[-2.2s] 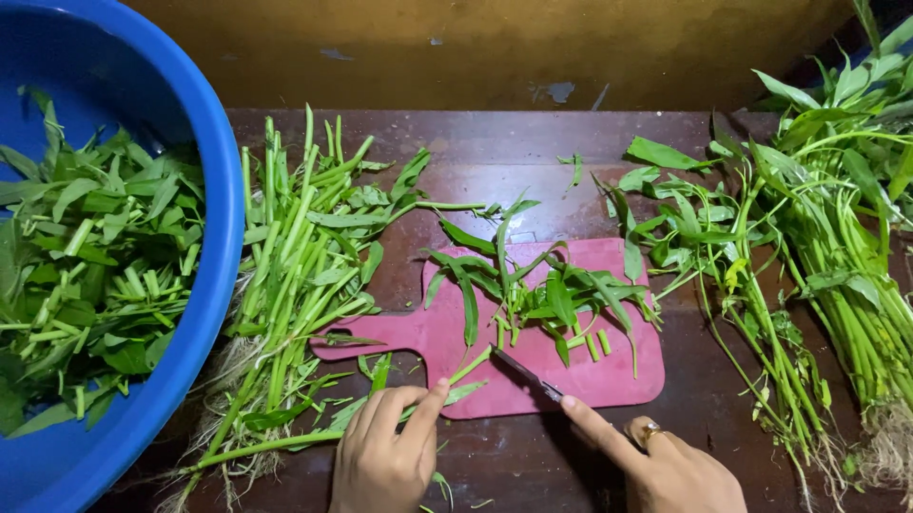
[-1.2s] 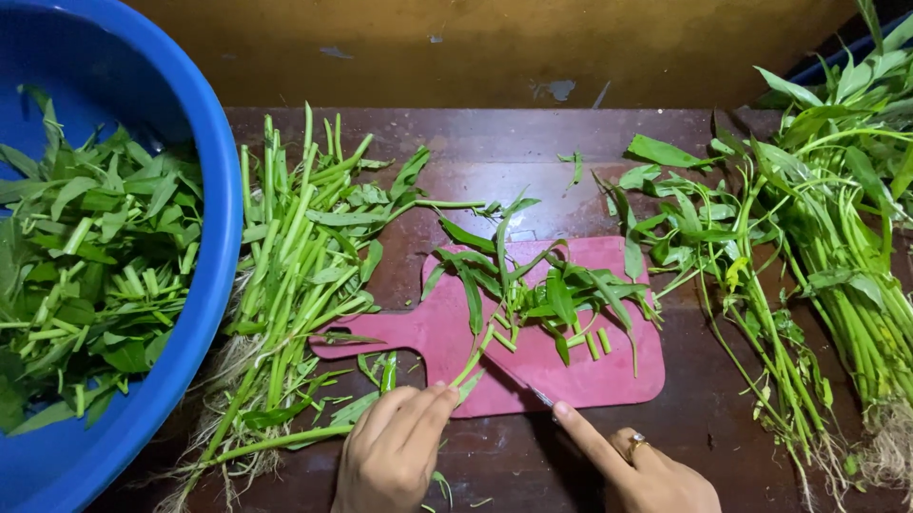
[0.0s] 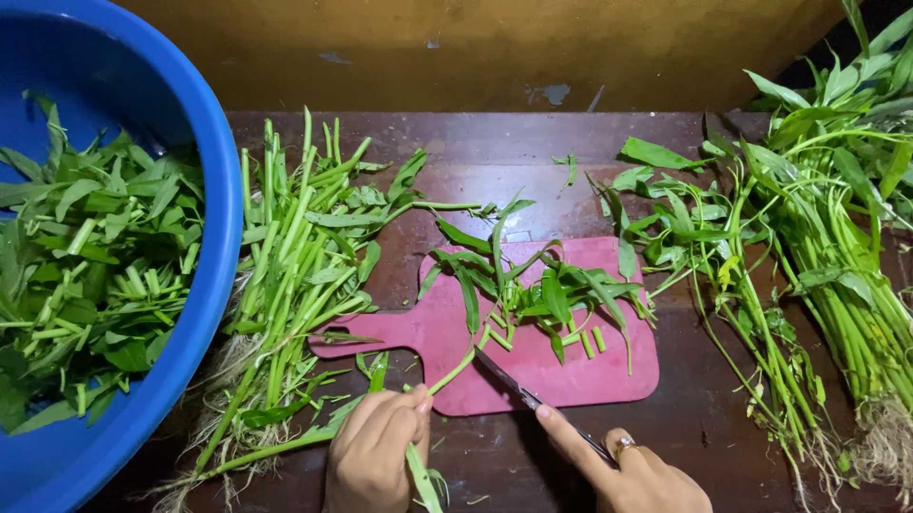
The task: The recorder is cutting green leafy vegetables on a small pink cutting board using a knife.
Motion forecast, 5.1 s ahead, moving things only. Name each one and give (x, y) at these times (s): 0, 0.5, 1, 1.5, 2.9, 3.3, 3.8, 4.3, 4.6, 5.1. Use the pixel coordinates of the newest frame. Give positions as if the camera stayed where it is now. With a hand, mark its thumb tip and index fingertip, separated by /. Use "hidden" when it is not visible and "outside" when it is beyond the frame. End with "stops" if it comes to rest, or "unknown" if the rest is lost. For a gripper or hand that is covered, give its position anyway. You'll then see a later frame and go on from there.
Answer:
small knife with dark handle: (529, 399) (538, 396) (530, 404) (528, 402) (513, 410) (514, 411) (518, 413) (519, 410) (544, 391) (536, 401)
thick water spinach stalk with roots: (334, 432) (335, 434) (337, 432) (341, 432) (324, 433) (326, 435) (328, 435) (327, 442) (334, 445) (356, 445)
left hand: (421, 401)/(413, 421) (433, 409)/(420, 423) (437, 415)/(437, 404) (435, 420)/(440, 410) (433, 406)/(415, 405) (428, 404)/(417, 397) (426, 399)/(411, 395) (414, 394)/(396, 390) (410, 403)/(411, 376) (429, 389)/(424, 361)
right hand: (614, 463)/(546, 406) (615, 468)/(560, 402) (605, 470)/(552, 410) (607, 457)/(543, 417) (595, 468)/(535, 417) (600, 473)/(536, 422) (604, 476)/(538, 424) (602, 472)/(542, 414) (609, 469)/(560, 396) (604, 464)/(557, 401)

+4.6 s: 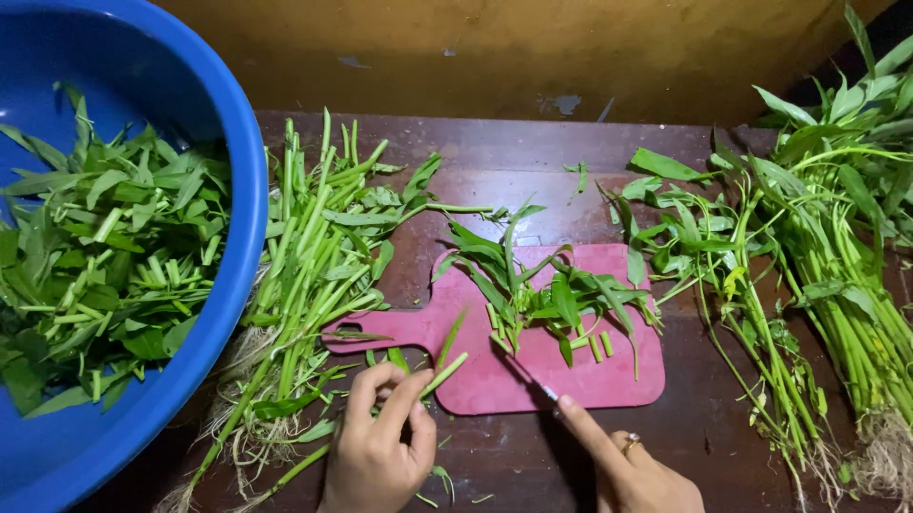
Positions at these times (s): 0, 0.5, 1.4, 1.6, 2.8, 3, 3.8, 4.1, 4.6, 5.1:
small knife with dark handle: (549, 393) (542, 403) (526, 395) (526, 394) (549, 401) (536, 408) (521, 401) (520, 401) (522, 402) (535, 402)
thick water spinach stalk with roots: (347, 437) (368, 438) (379, 437) (384, 437) (389, 440) stops
left hand: (420, 400)/(422, 372) (440, 386)/(436, 358) (443, 392)/(435, 376) (437, 392)/(435, 375) (438, 389)/(434, 373) (443, 393)/(443, 371) (449, 389)/(446, 371) stops
right hand: (612, 473)/(566, 398) (608, 467)/(563, 404) (596, 465)/(546, 401) (596, 463)/(545, 401) (625, 475)/(574, 409) (607, 480)/(561, 417) (592, 455)/(535, 419) (595, 466)/(536, 417) (598, 466)/(542, 409) (609, 466)/(555, 406)

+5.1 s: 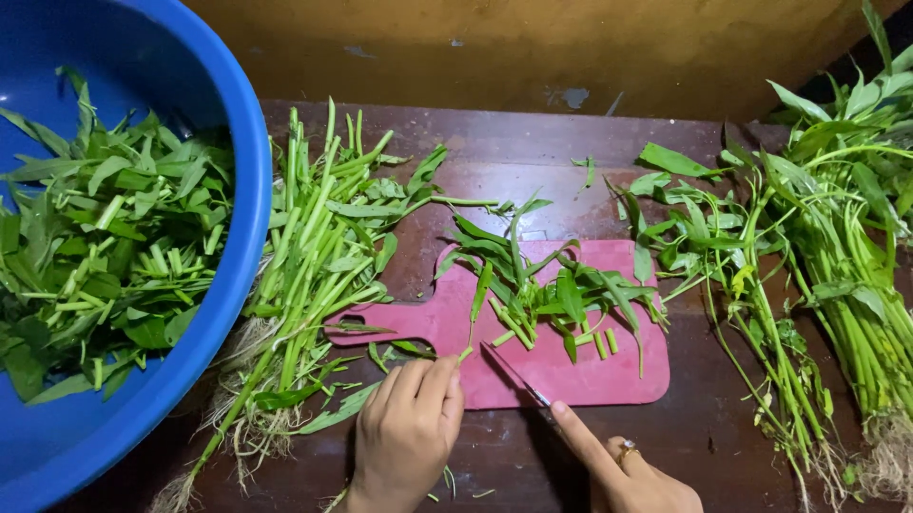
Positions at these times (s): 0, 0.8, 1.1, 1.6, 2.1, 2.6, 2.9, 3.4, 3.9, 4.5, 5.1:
small knife with dark handle: (539, 398) (544, 397) (551, 403) (637, 392) (832, 391) (806, 321) (816, 306) (802, 315) outside (810, 462) (690, 472)
thick water spinach stalk with roots: (397, 433) (259, 377) (260, 354) hidden hidden hidden hidden hidden hidden hidden hidden
curved leafy water spinach stalk: (758, 282) (758, 282) (758, 282) (758, 282) (758, 282) (769, 309) (784, 312) (771, 316) (818, 336) (657, 366) (551, 343)
left hand: (455, 378)/(452, 361) (293, 324)/(284, 318) (271, 329)/(276, 298) (519, 386)/(499, 325) (622, 417)/(625, 340) (633, 417)/(646, 337) (624, 414)/(635, 334) (624, 415)/(637, 339) (644, 416)/(652, 357) (653, 375)/(660, 338) (565, 350)/(581, 327)
right hand: (613, 463)/(560, 402) (610, 466)/(565, 400) (612, 463)/(577, 397) (660, 454)/(663, 406) (817, 431)/(838, 427) (801, 379)/(821, 378) (839, 368)/(860, 365) (804, 373)/(820, 370) (841, 430)/(885, 438) (702, 463)/(762, 476) (632, 478)/(667, 481)

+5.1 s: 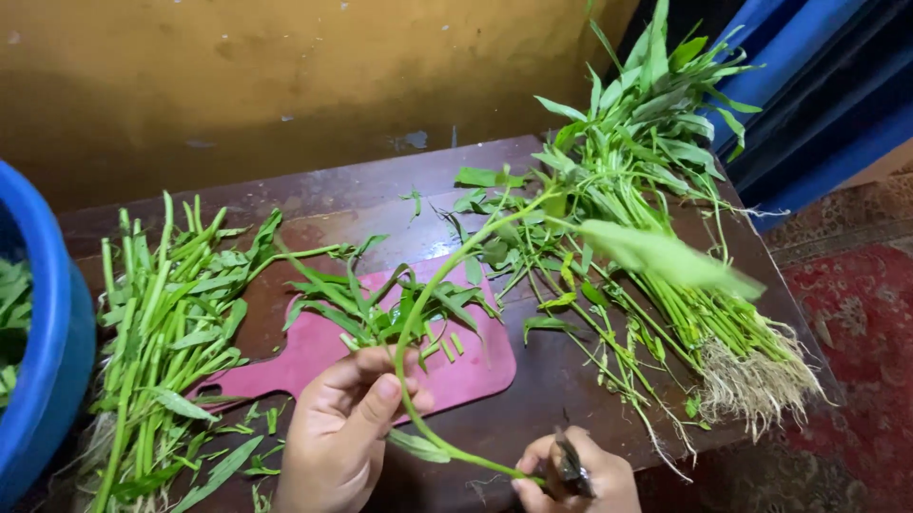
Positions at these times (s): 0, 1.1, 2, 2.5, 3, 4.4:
small knife with dark handle: (569, 459) (431, 402) (428, 399) (413, 416) (413, 415) (415, 401)
curved leafy water spinach stalk: (401, 378) (207, 445) (340, 461) (341, 470) (337, 471) (336, 497)
left hand: (386, 384)/(406, 358) (164, 499)/(152, 471) (317, 504)/(317, 478) (325, 511)/(325, 477) (319, 508)/(320, 477) outside/(311, 511)
right hand: (524, 481)/(549, 474) (481, 449)/(466, 411) (483, 452)/(455, 396) (475, 458)/(429, 407) (474, 458)/(427, 410) (470, 450)/(431, 400)

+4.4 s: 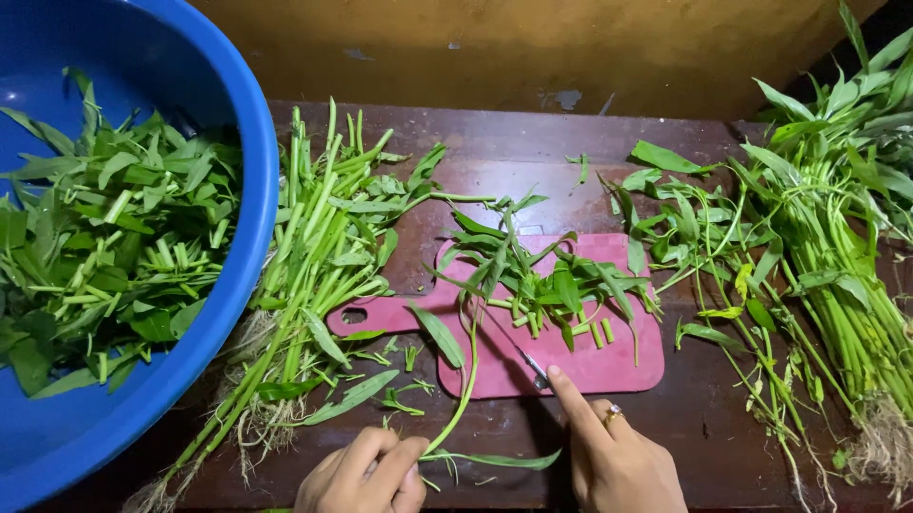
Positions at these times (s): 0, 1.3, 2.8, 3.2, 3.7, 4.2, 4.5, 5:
small knife with dark handle: (534, 366) (537, 371) (529, 378) (519, 372) (513, 376) (499, 367) (458, 432) (568, 350)
curved leafy water spinach stalk: (441, 436) (404, 433) (405, 423) (400, 428) (331, 420) (294, 423) (325, 416) (413, 401)
left hand: (404, 468)/(419, 443) (361, 470)/(378, 440) (368, 458)/(387, 422) (366, 461)/(382, 429) (309, 447)/(312, 423) (280, 441)/(271, 423) (318, 430)/(310, 411) (392, 413)/(398, 393)
right hand: (582, 430)/(557, 371) (595, 437)/(556, 368) (581, 439)/(554, 372) (572, 431)/(540, 369) (576, 441)/(536, 374) (556, 427)/(521, 361) (545, 464)/(497, 416) (605, 419)/(590, 354)

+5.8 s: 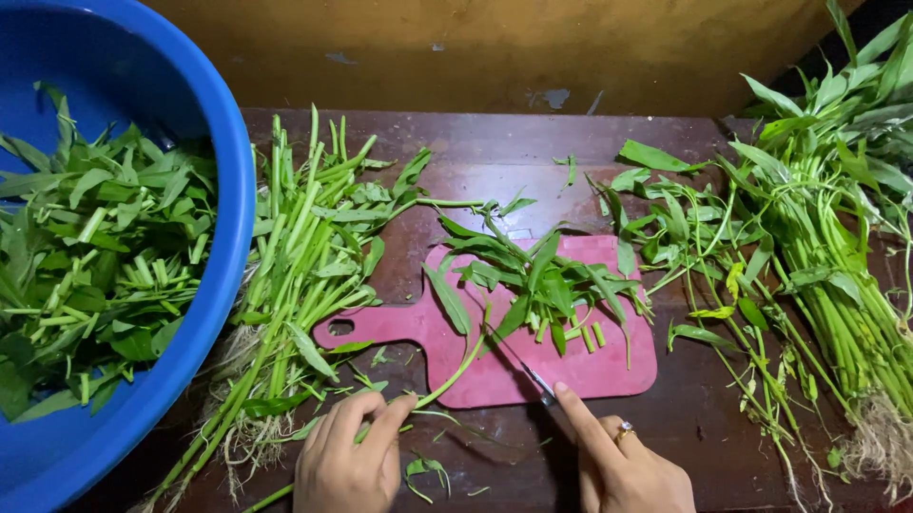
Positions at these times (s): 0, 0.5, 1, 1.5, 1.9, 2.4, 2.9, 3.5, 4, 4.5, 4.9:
small knife with dark handle: (538, 380) (532, 388) (530, 389) (567, 375) (517, 375) (545, 383) (544, 386) (537, 384) (530, 383) stops
curved leafy water spinach stalk: (414, 406) (404, 409) (401, 412) (392, 411) (400, 415) (396, 413) (394, 419) (392, 423) stops
left hand: (391, 430)/(407, 397) (386, 426)/(396, 397) (385, 427)/(392, 401) (384, 421)/(398, 392) (409, 417)/(424, 384) (411, 409)/(424, 376) (418, 414)/(431, 383) (421, 416)/(432, 386) (424, 410)/(426, 385) (426, 409)/(427, 388) (427, 414)/(428, 393)
right hand: (593, 447)/(562, 380) (595, 456)/(553, 387) (593, 450)/(549, 390) (612, 441)/(586, 375) (577, 439)/(545, 377) (601, 441)/(574, 377) (598, 447)/(577, 383) (595, 462)/(559, 388) (593, 457)/(550, 392) stops

